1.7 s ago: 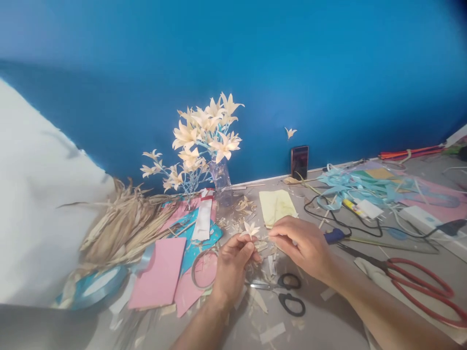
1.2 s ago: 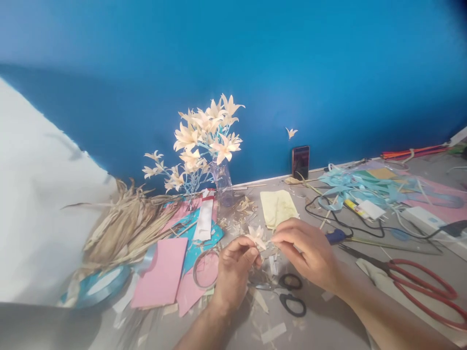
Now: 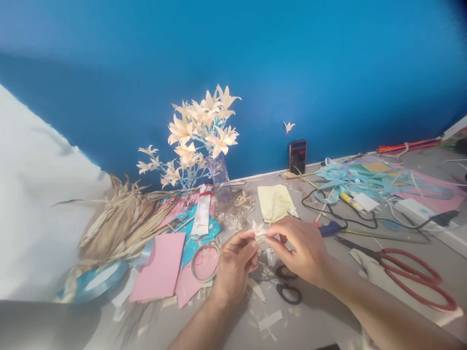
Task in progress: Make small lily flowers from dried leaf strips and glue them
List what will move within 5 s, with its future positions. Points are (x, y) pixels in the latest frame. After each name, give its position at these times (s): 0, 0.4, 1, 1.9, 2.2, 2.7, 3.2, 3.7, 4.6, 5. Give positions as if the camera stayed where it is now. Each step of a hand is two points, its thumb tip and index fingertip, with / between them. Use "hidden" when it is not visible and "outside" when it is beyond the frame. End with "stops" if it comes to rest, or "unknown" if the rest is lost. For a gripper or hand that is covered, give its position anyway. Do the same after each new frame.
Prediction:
small cream dried-leaf lily flower: (258, 231) (258, 231) (259, 234) (249, 228) (250, 229) (255, 232) (259, 237) (251, 233) (254, 230) (256, 232)
right hand: (271, 235)/(269, 238) (269, 236)/(267, 238) (268, 237)/(266, 242) (275, 264)/(271, 269) (274, 266)/(274, 271) (268, 254)/(272, 255) (269, 251)/(273, 259) (266, 248)/(267, 244) (268, 232)/(266, 237) (267, 235)/(263, 239)

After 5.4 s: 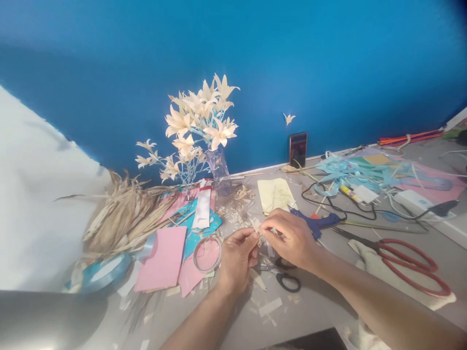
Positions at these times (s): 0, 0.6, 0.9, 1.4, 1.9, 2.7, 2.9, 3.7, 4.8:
small cream dried-leaf lily flower: (255, 225) (253, 226) (253, 231) (254, 234) (245, 226) (237, 226) (243, 229) (252, 228) (258, 224)
cream dried-leaf petal: hidden hidden hidden (256, 247) (258, 238) (258, 240) (260, 237) (267, 225) hidden
left hand: (262, 233)/(260, 236) (256, 231)/(253, 237) (254, 233)/(254, 237) (251, 236)/(253, 239) (251, 231)/(250, 236) (260, 237)/(254, 238) (252, 235)/(258, 235) (254, 230)/(251, 238) (260, 233)/(261, 233)
right hand: (266, 227)/(263, 233) (269, 223)/(266, 228) (272, 221)/(267, 225) (262, 253)/(262, 258) (261, 249)/(267, 255) (266, 235)/(258, 238) (269, 225)/(266, 231) (279, 221)/(272, 224) (270, 229)/(265, 236)

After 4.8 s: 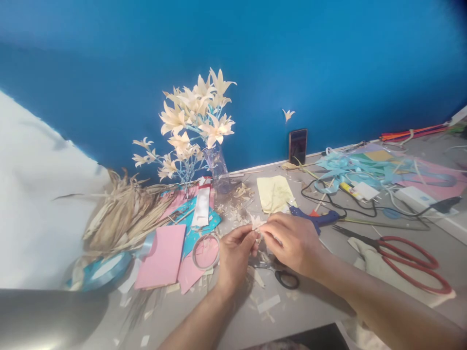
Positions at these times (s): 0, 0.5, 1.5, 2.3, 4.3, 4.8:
small cream dried-leaf lily flower: (256, 223) (257, 224) (253, 230) (254, 226) (255, 205) (259, 201)
cream dried-leaf petal: hidden hidden hidden hidden (268, 209) (279, 203)
left hand: (258, 231)/(260, 232) (258, 232)/(261, 234) (254, 235)/(255, 237) (254, 234)/(257, 237) (269, 205)/(260, 214) (279, 204)/(272, 211)
right hand: (268, 227)/(263, 234) (270, 227)/(266, 235) (267, 234)/(269, 241) (260, 237)/(260, 232) unknown

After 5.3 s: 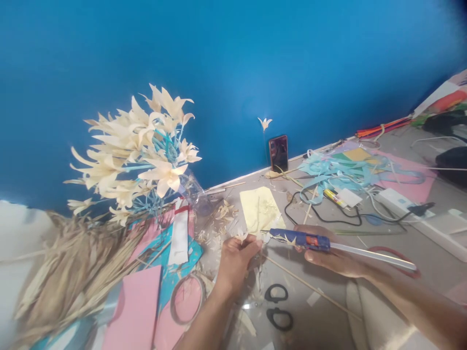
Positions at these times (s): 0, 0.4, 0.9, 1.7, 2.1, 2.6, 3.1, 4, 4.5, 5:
small cream dried-leaf lily flower: (242, 236) (242, 236) (243, 237) (233, 246) (236, 277) (237, 276) (229, 276) (221, 278) (227, 274) (227, 275)
blue hot glue gun: hidden (300, 244) (298, 243) (302, 251) (301, 273) (296, 343) stops
cream dried-leaf petal: (265, 237) (264, 238) (265, 238) (266, 245) (265, 269) (270, 259) hidden hidden hidden hidden
left hand: (264, 241)/(257, 249) (265, 242)/(257, 250) (265, 242)/(256, 249) (261, 250)/(259, 260) (269, 287)/(263, 294) (246, 291)/(258, 287) (235, 288)/(233, 288) (229, 294)/(229, 287) (233, 292)/(232, 280) (231, 294)/(233, 282)

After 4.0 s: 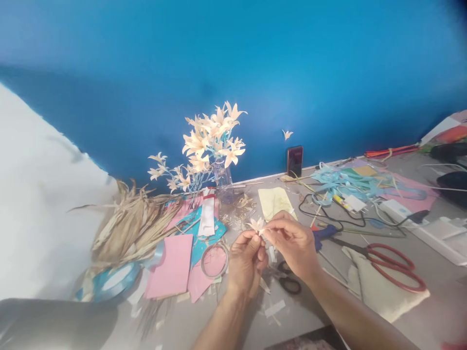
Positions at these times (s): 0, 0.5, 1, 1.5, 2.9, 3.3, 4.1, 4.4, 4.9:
small cream dried-leaf lily flower: (256, 226) (259, 226) (258, 227) (254, 228) (260, 239) (256, 237) (262, 236) (265, 236) (266, 241)
left hand: (261, 236)/(258, 237) (264, 235)/(260, 234) (263, 234)/(261, 234) (257, 233)/(255, 240) (259, 245)/(255, 245) (255, 243)/(253, 245) (261, 241)/(262, 244) (264, 244)/(266, 244) (266, 246)/(267, 245)
right hand: (267, 232)/(264, 234) (266, 229)/(263, 230) (266, 230)/(263, 231) (266, 234)/(261, 234) (272, 251)/(268, 248) (269, 237)/(266, 240) (260, 244)/(264, 241) (262, 243)/(266, 240) (265, 242)/(268, 245)

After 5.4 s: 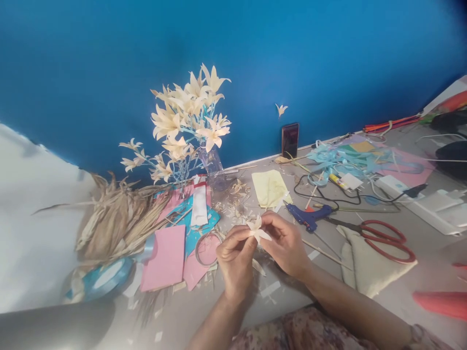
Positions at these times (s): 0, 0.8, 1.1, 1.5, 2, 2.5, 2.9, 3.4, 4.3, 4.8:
small cream dried-leaf lily flower: (256, 229) (255, 219) (256, 221) (252, 234) (261, 242) (259, 229) (262, 232) (264, 203) (251, 223) (251, 220)
left hand: (256, 235)/(256, 235) (258, 236)/(256, 229) (259, 238)/(262, 232) (258, 243)/(260, 244) (256, 244)/(262, 244) (254, 242)/(261, 231) (239, 276)/(245, 270) (245, 229)/(249, 225) (250, 229)/(253, 226) (251, 229)/(253, 228)
right hand: (258, 234)/(260, 234) (258, 235)/(259, 240) (259, 238)/(260, 242) (256, 246)/(258, 252) (261, 240)/(257, 246) (263, 227)/(258, 234) (269, 231)/(263, 232) (263, 208)/(262, 212) (253, 230)/(255, 235) (251, 227)/(251, 232)

